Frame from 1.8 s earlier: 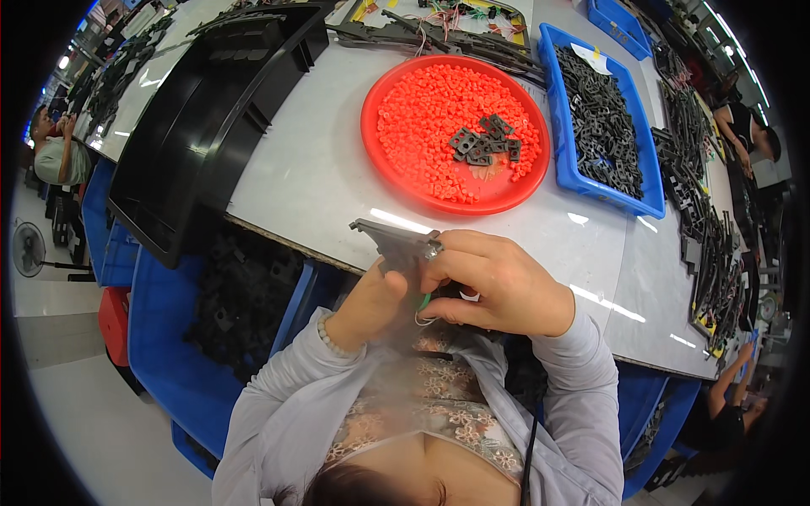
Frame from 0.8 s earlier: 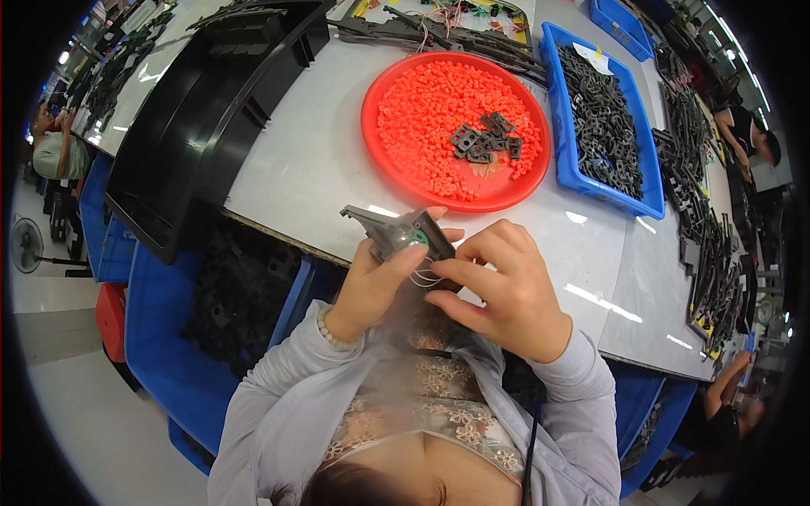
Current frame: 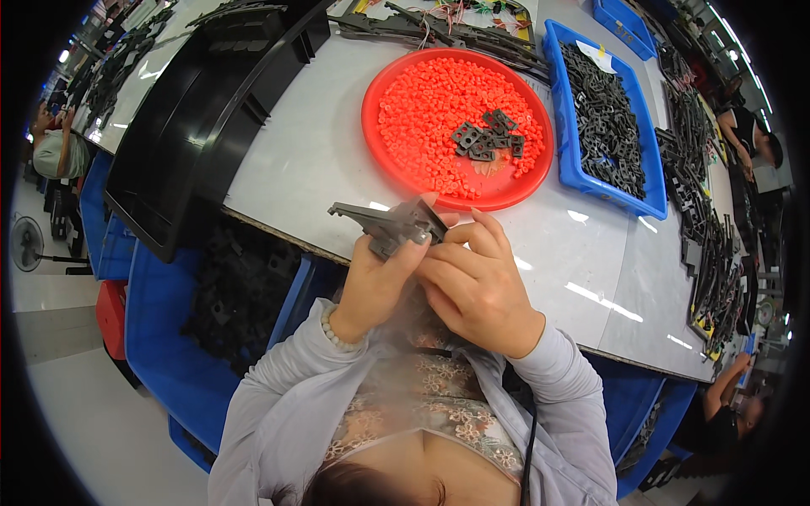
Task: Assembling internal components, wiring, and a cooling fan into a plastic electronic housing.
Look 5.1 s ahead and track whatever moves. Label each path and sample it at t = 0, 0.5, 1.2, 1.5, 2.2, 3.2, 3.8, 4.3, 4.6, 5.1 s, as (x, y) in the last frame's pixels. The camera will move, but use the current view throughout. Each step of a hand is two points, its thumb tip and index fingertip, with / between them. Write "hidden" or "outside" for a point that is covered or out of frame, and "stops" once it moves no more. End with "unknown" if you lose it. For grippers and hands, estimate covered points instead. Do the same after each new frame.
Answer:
grey plastic housing with protruding arm: (408, 235) (400, 243) (406, 251) (412, 255) (416, 254) (418, 247) (435, 249) (430, 250) (439, 250) (435, 258)
grey plastic housing cover: hidden hidden hidden hidden hidden hidden hidden (685, 194) (584, 246) (537, 249)
round green wired component: (398, 228) (382, 224) (396, 243) (406, 249) (404, 244) (407, 235) (425, 226) (419, 229) (428, 227) (422, 240)
small black switch with red wires: hidden (488, 253) (442, 265) (445, 265) (441, 264) (444, 250) (461, 259) (455, 261) (466, 261) (465, 270)
left hand: (418, 235)/(433, 200) (393, 225)/(407, 184) (411, 240)/(409, 192) (419, 246)/(416, 201) (414, 244)/(415, 203) (418, 236)/(419, 204) (432, 223)/(444, 202) (428, 225)/(442, 207) (436, 226)/(452, 208) (358, 235)/(445, 205)
right hand: (431, 283)/(421, 265) (527, 261)/(524, 258) (436, 283)/(433, 295) (436, 281)/(432, 294) (429, 289)/(416, 256) (439, 282)/(440, 251) (677, 192)/(684, 175) (689, 206)/(692, 203) (618, 265)/(597, 256) (552, 263)/(562, 232)

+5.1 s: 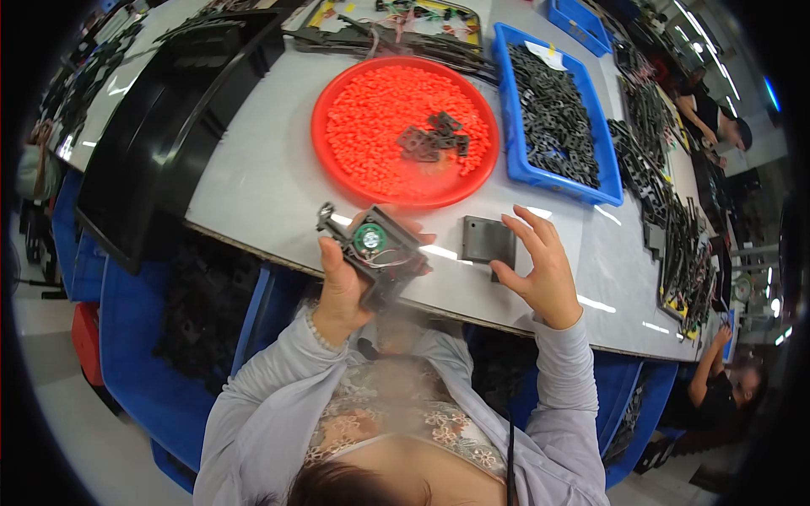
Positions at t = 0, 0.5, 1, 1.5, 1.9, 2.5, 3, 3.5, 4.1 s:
grey plastic housing with protruding arm: (383, 256) (379, 256) (381, 253) (381, 254) (370, 256) (367, 256) (366, 253) (361, 251) (359, 259)
grey plastic housing cover: (489, 243) (486, 251) (417, 262) (401, 264) (376, 252) (378, 251) (376, 248) (367, 246) (360, 256)
left hand: (307, 236)/(392, 205) (301, 257)/(390, 203) (324, 282)/(389, 205) (350, 284)/(384, 209) (289, 252)/(369, 204) (290, 241)/(382, 216) (297, 228)/(383, 221) (327, 218)/(373, 207) (290, 265)/(350, 204)
right hand: (505, 256)/(513, 224) (480, 267)/(491, 209) (407, 288)/(413, 217) (391, 298)/(402, 216) (386, 322)/(420, 223) (383, 322)/(418, 227) (379, 318)/(417, 226) (371, 316)/(410, 223) (404, 262)/(384, 228)

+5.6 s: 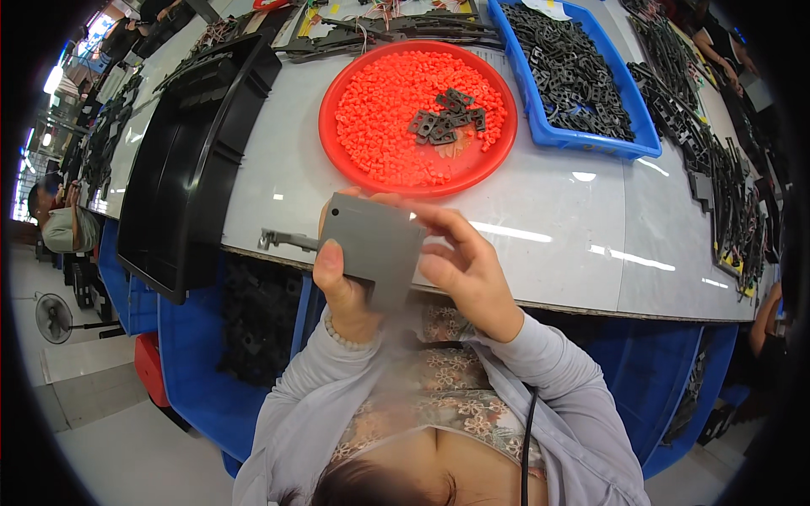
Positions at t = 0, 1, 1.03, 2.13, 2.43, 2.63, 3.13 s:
grey plastic housing with protruding arm: (370, 249) (376, 224) (368, 226) (215, 83) (197, 85) (197, 85) hidden
grey plastic housing cover: (371, 245) (379, 224) (372, 226) (215, 83) (197, 85) (197, 85) hidden
left hand: (310, 246)/(360, 189) (352, 229)/(379, 200) (350, 228)/(375, 200) (243, 90)/(226, 92) (203, 96)/(193, 89) (152, 204)/(160, 198) (254, 323)/(251, 324)
right hand: (405, 285)/(420, 203) (390, 283)/(408, 191) (391, 279)/(409, 186) (434, 231)/(425, 206) (473, 214)/(463, 190) (518, 116)/(512, 101) (493, 11)/(461, 0)

